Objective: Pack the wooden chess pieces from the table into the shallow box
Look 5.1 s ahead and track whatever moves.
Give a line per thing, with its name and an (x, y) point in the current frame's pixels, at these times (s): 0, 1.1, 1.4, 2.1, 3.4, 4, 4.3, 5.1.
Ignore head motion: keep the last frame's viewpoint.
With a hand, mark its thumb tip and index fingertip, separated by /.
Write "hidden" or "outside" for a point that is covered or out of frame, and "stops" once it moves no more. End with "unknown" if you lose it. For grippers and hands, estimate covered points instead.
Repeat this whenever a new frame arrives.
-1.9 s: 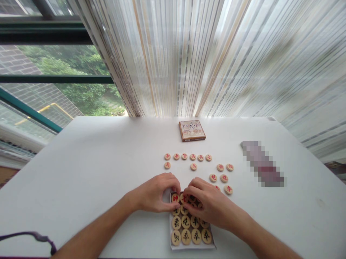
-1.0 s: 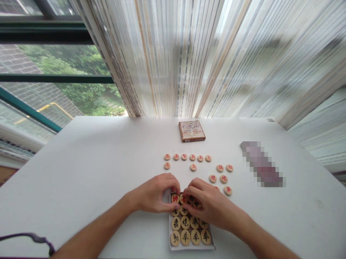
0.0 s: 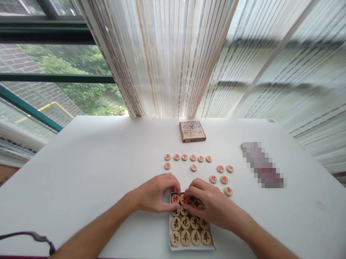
shallow white box of chess pieces: (191, 221) (191, 221) (191, 221) (191, 221) (191, 221) (190, 217) (187, 214) (187, 213)
round wooden chess piece with red 相: (230, 169) (230, 169) (230, 169) (231, 169) (201, 180) (198, 184) (195, 183) (187, 188)
left hand: (177, 207)/(179, 197) (171, 174)/(172, 174) (176, 188)/(178, 182) (175, 181)/(176, 181) (173, 193)/(174, 194) (174, 192)/(173, 195) (171, 187)/(170, 189) (183, 188)/(181, 184)
right hand: (187, 205)/(186, 201) (223, 161)/(220, 161) (233, 161)/(232, 163) (230, 169)/(227, 165) (204, 187)/(197, 184) (202, 191)/(195, 188) (198, 188)/(193, 182) (187, 197)/(186, 186)

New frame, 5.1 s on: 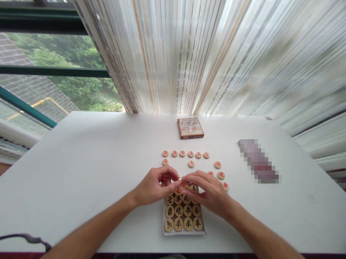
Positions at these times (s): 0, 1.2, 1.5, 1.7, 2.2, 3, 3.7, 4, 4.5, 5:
round wooden chess piece with red 相: (184, 184) (182, 180) (181, 180) (182, 183) (188, 174) (186, 174) (181, 181) (180, 181) (181, 181) (183, 185)
left hand: (180, 184)/(178, 180) (178, 187)/(181, 178) (178, 187)/(181, 178) (179, 191)/(180, 181) (177, 200)/(181, 190) (177, 187)/(178, 177) (179, 189)/(182, 179) (179, 189)/(182, 178) (179, 188)/(181, 179) (179, 192)/(182, 183)
right hand: (184, 193)/(182, 182) (186, 186)/(182, 179) (186, 186)/(182, 179) (186, 184)/(183, 181) (190, 178)/(186, 173) (189, 178)/(185, 173) (183, 188)/(182, 181) (183, 187)/(181, 180) (186, 184)/(182, 181) (182, 188)/(183, 183)

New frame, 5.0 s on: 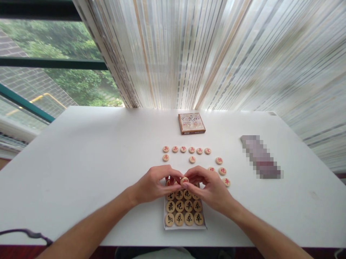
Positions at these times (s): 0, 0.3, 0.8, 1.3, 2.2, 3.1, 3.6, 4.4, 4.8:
left hand: (181, 188)/(183, 179) (182, 189)/(184, 180) (180, 186)/(182, 176) (180, 183)/(181, 176) (178, 174)/(181, 174) (181, 185)/(183, 177) (181, 187)/(184, 180) (181, 185)/(181, 177) (181, 182)/(180, 179)

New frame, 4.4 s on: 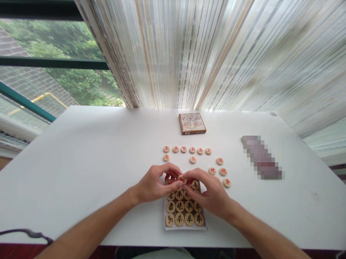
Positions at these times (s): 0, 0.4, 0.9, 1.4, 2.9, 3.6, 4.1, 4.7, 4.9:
round wooden chess piece with red 相: (182, 180) (182, 182) (183, 181) (189, 174) (187, 184) stops
left hand: (181, 185)/(182, 177) (182, 182)/(180, 179) (179, 178)/(182, 177) (180, 184)/(184, 177) (181, 193)/(183, 184) (182, 195)/(183, 184) (181, 189)/(183, 180) (171, 168)/(175, 166) (170, 165)/(173, 163)
right hand: (185, 186)/(183, 180) (185, 188)/(182, 182) (185, 187)/(183, 179) (191, 180)/(189, 176) (188, 185)/(190, 188) (189, 183)/(191, 186) (198, 171)/(198, 173) (220, 150)/(219, 153) (220, 149)/(217, 152)

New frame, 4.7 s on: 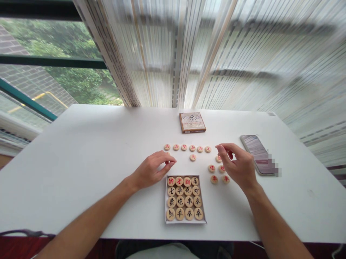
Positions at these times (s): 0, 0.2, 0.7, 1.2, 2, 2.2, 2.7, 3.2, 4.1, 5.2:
round wooden chess piece with red character: (167, 155) (167, 155) (167, 155) (167, 155) (168, 154) (169, 156) (182, 153) (198, 153) (188, 159) (189, 159)
left hand: (172, 164)/(176, 163) (170, 162)/(173, 160) (163, 147)/(165, 145) (194, 117)/(193, 118) (167, 158)/(170, 159) (169, 161)/(172, 161) (180, 157)/(188, 152) (198, 160)/(200, 152) (188, 165)/(191, 156) (188, 165)/(189, 156)
right hand: (219, 148)/(218, 151) (219, 147)/(217, 150) (223, 146)/(215, 150) (226, 143)/(217, 148) (223, 146)/(215, 152) (221, 147)/(213, 153) (201, 150)/(199, 152) (201, 153)/(204, 156) (193, 164)/(191, 161) (193, 160)/(191, 159)

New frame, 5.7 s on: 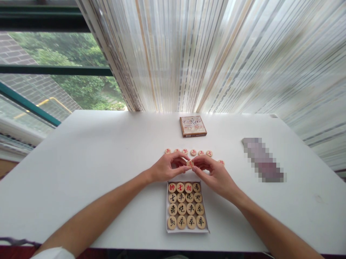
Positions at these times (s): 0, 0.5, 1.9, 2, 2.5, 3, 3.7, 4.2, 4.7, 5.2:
left hand: (189, 170)/(191, 161) (191, 175)/(192, 164) (188, 168)/(190, 160) (188, 168)/(190, 161) (190, 173)/(188, 169) (187, 164)/(191, 167) (189, 168)/(190, 166) (189, 174)/(191, 164) stops
right hand: (193, 167)/(191, 163) (191, 170)/(191, 168) (193, 167)/(190, 161) (192, 169)/(190, 162) (189, 174)/(187, 170) (192, 172)/(189, 168) (193, 168)/(190, 166) (191, 167)/(191, 166) (194, 166)/(191, 164) (193, 170)/(190, 164)

